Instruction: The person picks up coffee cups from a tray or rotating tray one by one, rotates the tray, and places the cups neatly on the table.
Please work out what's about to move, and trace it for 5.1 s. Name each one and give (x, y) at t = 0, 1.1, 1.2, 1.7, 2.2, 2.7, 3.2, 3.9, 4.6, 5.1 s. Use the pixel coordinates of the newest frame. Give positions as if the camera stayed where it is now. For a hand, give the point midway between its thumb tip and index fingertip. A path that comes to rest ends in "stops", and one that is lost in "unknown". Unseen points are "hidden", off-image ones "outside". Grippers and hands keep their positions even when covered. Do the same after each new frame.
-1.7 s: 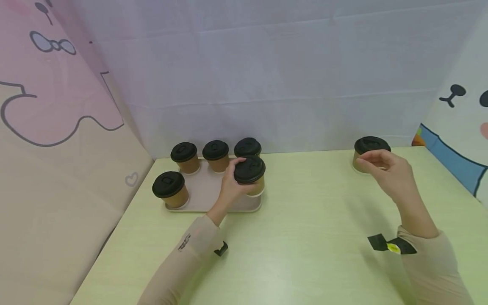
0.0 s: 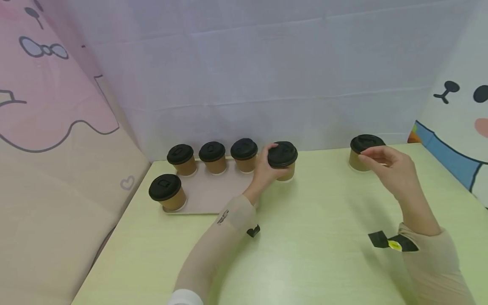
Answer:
brown paper coffee cup with black lid: (283, 161) (310, 155) (311, 155) (320, 155) stops
left hand: (283, 157) (309, 151) (310, 151) (319, 152) (324, 150) (326, 151) (327, 152) (325, 150) (319, 147) (318, 144)
right hand: (362, 156) (364, 155) (364, 155) (371, 153) (375, 152) (375, 151) (374, 152) (374, 152) (369, 153) (367, 154)

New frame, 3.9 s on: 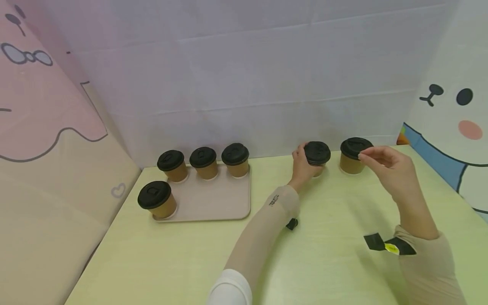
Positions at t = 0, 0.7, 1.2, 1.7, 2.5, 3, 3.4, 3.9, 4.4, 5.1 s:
left hand: (315, 153) (309, 150) (307, 147) (273, 148) (230, 168) (211, 175) (206, 175) (208, 177) (199, 177) (200, 178)
right hand: (361, 156) (357, 156) (354, 157) (355, 157) (352, 158) (345, 161) stops

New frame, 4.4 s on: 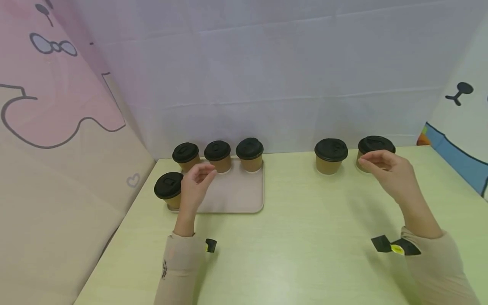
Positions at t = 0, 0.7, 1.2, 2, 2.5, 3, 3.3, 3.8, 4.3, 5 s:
right hand: (362, 160) (363, 160) (360, 161) (360, 161) (353, 164) (336, 165) (298, 157) (272, 144) (256, 145) (249, 148)

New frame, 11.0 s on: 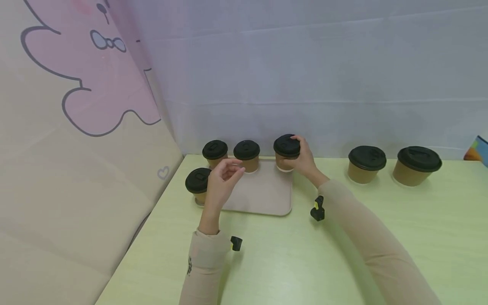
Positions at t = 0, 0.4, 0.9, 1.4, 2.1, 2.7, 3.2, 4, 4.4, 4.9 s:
brown paper coffee cup with black lid: (287, 152) (295, 152) (304, 153) (309, 157) (314, 158) stops
right hand: (286, 149) (293, 148) (302, 150) (309, 153) (314, 155) (313, 157) (313, 158) (315, 153) (318, 153) (320, 157)

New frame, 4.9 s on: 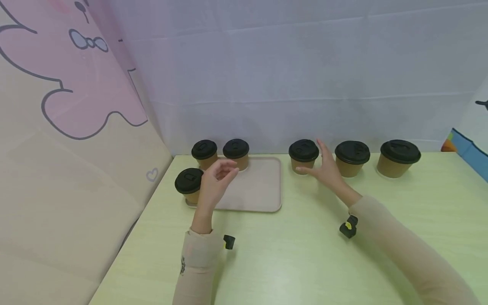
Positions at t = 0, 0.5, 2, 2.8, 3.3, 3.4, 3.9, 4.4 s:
left hand: (236, 167) (221, 164) (198, 161) (200, 161) (202, 161) (202, 162) (201, 162) (197, 160)
right hand: (308, 153) (320, 157) (382, 141) stops

